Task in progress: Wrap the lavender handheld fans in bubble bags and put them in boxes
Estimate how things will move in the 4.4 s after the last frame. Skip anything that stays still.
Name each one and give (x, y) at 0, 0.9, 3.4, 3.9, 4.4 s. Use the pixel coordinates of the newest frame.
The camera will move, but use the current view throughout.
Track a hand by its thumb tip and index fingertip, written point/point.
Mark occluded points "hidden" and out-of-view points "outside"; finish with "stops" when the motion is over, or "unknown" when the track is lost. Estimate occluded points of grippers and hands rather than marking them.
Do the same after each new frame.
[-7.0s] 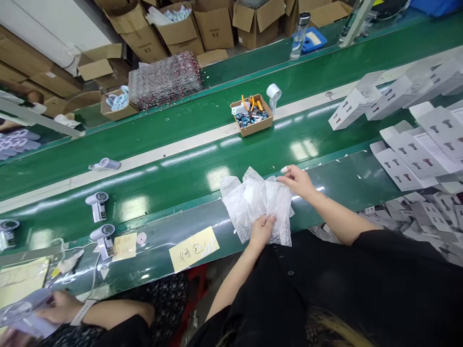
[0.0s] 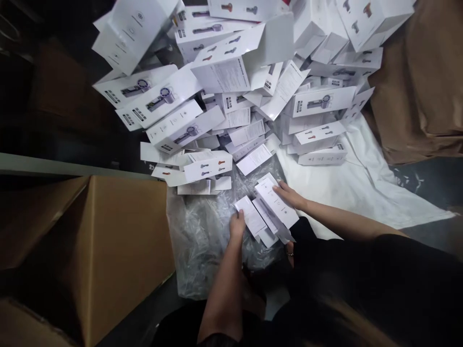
stack of white fan boxes: (266, 210) (271, 212) (264, 215) (270, 217) (269, 220)
left hand: (241, 209)/(238, 207) (268, 216)/(254, 207) unknown
right hand: (274, 186)/(277, 180) (277, 197)/(275, 179) (332, 166)/(330, 148) (303, 192)/(288, 195) (306, 123)/(305, 94)

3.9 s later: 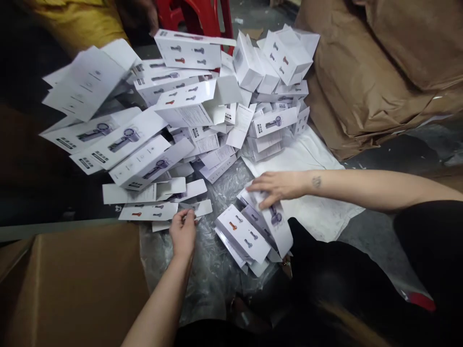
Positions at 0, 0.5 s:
left hand: (193, 209)/(190, 208) (198, 222)/(199, 222)
right hand: (274, 199)/(261, 204) (266, 139)/(259, 117)

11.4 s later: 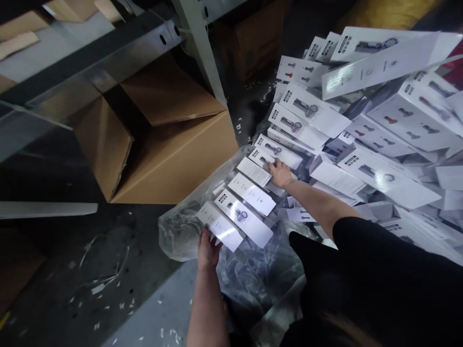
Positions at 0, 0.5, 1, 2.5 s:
left hand: (205, 227)/(209, 224) (208, 223)/(217, 217) unknown
right hand: (271, 177)/(267, 164) (251, 212)/(245, 183) (261, 178)/(259, 166) unknown

